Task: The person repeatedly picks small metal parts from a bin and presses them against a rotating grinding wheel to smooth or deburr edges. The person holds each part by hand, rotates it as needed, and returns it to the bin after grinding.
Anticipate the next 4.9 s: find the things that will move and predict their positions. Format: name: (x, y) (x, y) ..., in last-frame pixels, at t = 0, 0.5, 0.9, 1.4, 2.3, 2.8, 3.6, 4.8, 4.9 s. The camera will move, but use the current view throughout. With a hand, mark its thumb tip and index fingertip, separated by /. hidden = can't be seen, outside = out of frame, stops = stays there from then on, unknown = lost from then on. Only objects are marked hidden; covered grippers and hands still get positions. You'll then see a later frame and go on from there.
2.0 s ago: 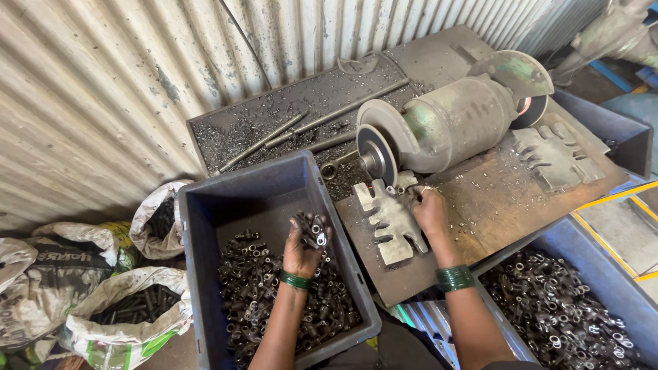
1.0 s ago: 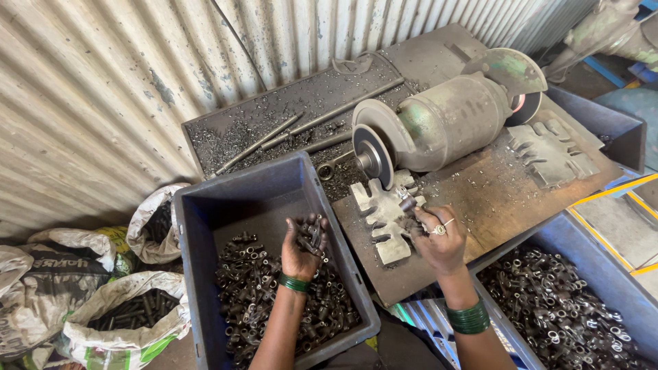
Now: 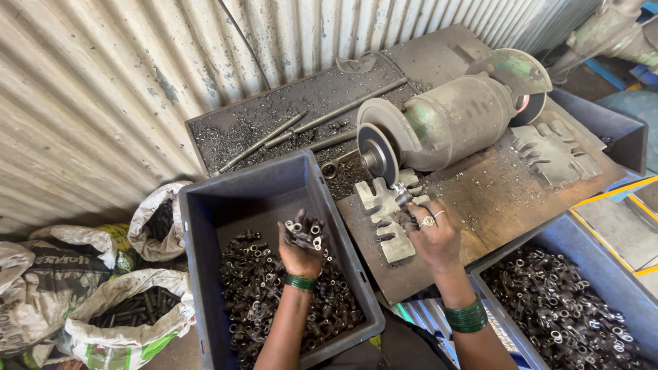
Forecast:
few small metal tube parts: (403, 195) (384, 198) (405, 198) (401, 205) (399, 199) (396, 201) (374, 218) (374, 243) (374, 245)
handful of small metal tube parts: (304, 233) (316, 234) (316, 235) (317, 236) (317, 235) (329, 224) (341, 226) (349, 235) (351, 237)
left hand: (279, 222)/(302, 212) (296, 213)/(310, 215) (297, 215)/(309, 217) (304, 214)/(316, 209) (316, 215)/(319, 212) (330, 220)/(332, 205) (347, 235)/(343, 210) (352, 252)/(351, 226) (353, 254)/(353, 228)
right hand: (409, 220)/(411, 205) (391, 211)/(398, 204) (415, 207)/(404, 206) (411, 214)/(402, 200) (406, 207)/(401, 201) (404, 208)/(398, 202) (383, 225)/(381, 219) (390, 256)/(372, 240) (392, 259)/(374, 242)

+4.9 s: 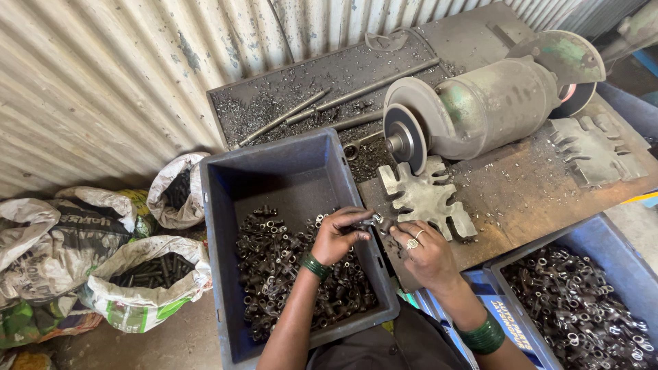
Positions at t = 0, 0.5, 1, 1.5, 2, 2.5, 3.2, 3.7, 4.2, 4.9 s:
few small metal tube parts: (394, 231) (398, 223) (398, 222) (416, 215) (417, 216) (417, 216) (416, 217) (415, 216) (416, 218) (456, 234)
handful of small metal tube parts: (370, 221) (350, 210) (366, 216) (370, 205) (384, 197) (404, 198) (402, 210) (400, 210) (344, 209) (427, 218)
left hand: (371, 239)/(373, 212) (361, 223)/(356, 196) (368, 232)/(378, 206) (378, 213)/(378, 200) (393, 207)/(393, 196) (410, 203)/(410, 190) (404, 214)/(408, 201) (400, 214)/(405, 199) (351, 202)/(351, 189) (436, 228)/(444, 217)
right hand: (411, 247)/(394, 228) (421, 240)/(407, 228) (413, 237)/(408, 226) (430, 229)/(424, 215) (431, 230)/(424, 213) (429, 231)/(423, 214) (431, 233)/(421, 215) (426, 233)/(419, 217) (413, 231)/(420, 222) (455, 257)/(463, 245)

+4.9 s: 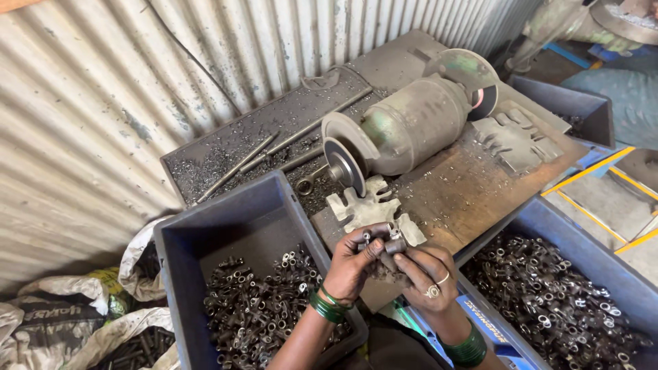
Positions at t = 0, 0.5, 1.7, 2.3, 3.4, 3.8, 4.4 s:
few small metal tube parts: (395, 245) (380, 240) hidden hidden hidden hidden hidden
handful of small metal tube parts: (372, 234) (355, 244) (289, 216) (381, 209) (379, 194) (382, 197) (378, 202)
handful of dark metal sleeves: hidden hidden hidden hidden hidden (283, 259) (259, 245)
left hand: (381, 243)/(388, 230) (370, 244)/(371, 237) (290, 243)/(274, 223) (309, 243)/(286, 216) (303, 264)/(289, 245) (302, 260)/(287, 244) (244, 230)/(251, 223)
right hand: (401, 267)/(400, 253) (380, 254)/(385, 231) (279, 215)/(277, 210) (377, 215)/(381, 203) (374, 197)/(381, 187) (373, 202)/(380, 194) (381, 206)/(379, 194)

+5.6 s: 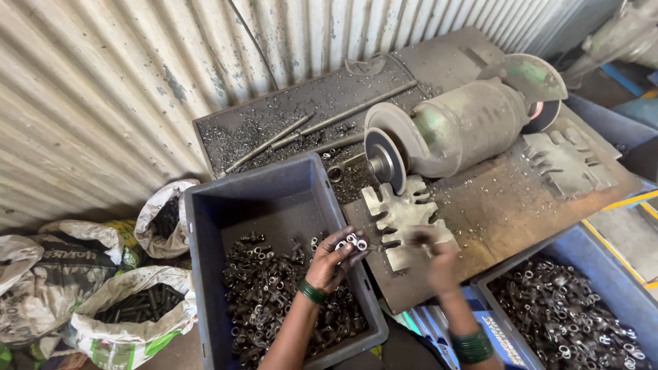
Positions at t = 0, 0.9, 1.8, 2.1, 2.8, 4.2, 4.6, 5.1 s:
handful of dark metal sleeves: (350, 246) (326, 251) (331, 234) (330, 235) (328, 234) (360, 248) (411, 233) (415, 200)
left hand: (348, 245)/(353, 227) (320, 232)/(325, 228) (325, 232)/(322, 218) (327, 233)/(324, 219) (325, 229)/(322, 216) (368, 254)/(362, 239) (352, 239)/(349, 224) (344, 265)/(318, 231)
right hand: (420, 244)/(422, 227) (409, 216)/(415, 209) (408, 200)/(417, 193) (406, 206)/(414, 198) (411, 215)/(415, 205) (445, 259)/(440, 229) (403, 235)/(400, 225) (414, 202)/(418, 192)

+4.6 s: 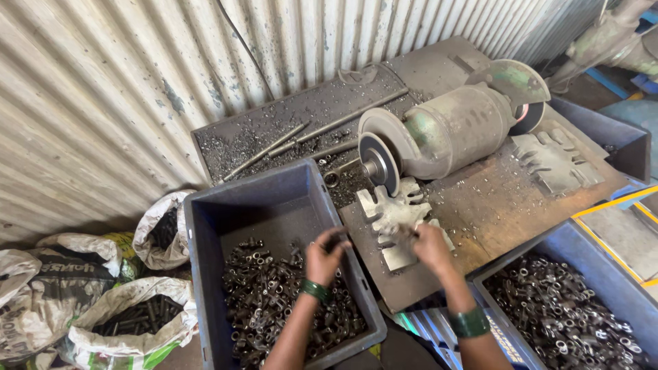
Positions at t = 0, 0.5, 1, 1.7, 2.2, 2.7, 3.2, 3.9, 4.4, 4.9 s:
handful of dark metal sleeves: (407, 233) (410, 201) (405, 200) (408, 204) (407, 201) (413, 201) (524, 244) hidden hidden hidden
handful of dark metal sleeves: hidden hidden hidden (325, 250) (311, 248) (303, 241) (319, 245) (346, 248) (341, 249) (321, 250)
few small metal tube parts: hidden hidden hidden hidden hidden hidden hidden (364, 254) (368, 255) (406, 211)
left hand: (350, 241)/(346, 226) (343, 268)/(316, 235) (341, 270)/(326, 229) (339, 255)/(325, 232) (306, 221)/(311, 222) (294, 223)/(304, 216) (305, 228)/(321, 222) (338, 232)/(352, 228) (361, 251)/(355, 236) (316, 234)/(316, 226)
right hand: (400, 236)/(396, 226) (409, 203)/(413, 193) (405, 200)/(412, 190) (404, 214)/(409, 204) (400, 206)/(410, 199) (408, 217)/(414, 209) (501, 251)/(502, 240) (348, 266)/(352, 252) (382, 263)/(378, 255) (404, 221)/(414, 214)

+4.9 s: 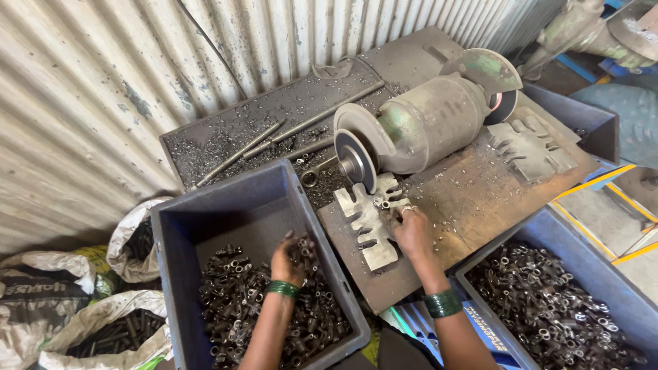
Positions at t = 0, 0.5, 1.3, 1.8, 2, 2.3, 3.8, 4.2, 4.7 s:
handful of dark metal sleeves: (302, 252) (300, 250) (297, 248) (305, 246) (307, 244) (304, 246) (317, 252) (314, 256) (311, 256)
few small metal tube parts: (387, 207) (391, 196) (380, 194) (392, 198) (380, 199) (391, 196) hidden hidden hidden
few small metal tube parts: hidden hidden hidden hidden hidden hidden (382, 217) (387, 202) (385, 196)
left hand: (296, 236)/(296, 227) (298, 236)/(294, 221) (292, 232)/(300, 222) (301, 234)/(303, 221) (302, 231)/(304, 230) (295, 234)/(306, 229) (311, 235)/(320, 234) (308, 238)/(316, 236) (308, 242)/(308, 236)
right hand: (385, 217)/(395, 209) (388, 204)/(396, 196) (388, 200)/(391, 189) (393, 211)/(396, 201) (385, 207)/(393, 201) (384, 204)/(394, 200) (384, 227)/(387, 218) (386, 210)/(395, 203) (386, 200)/(395, 192)

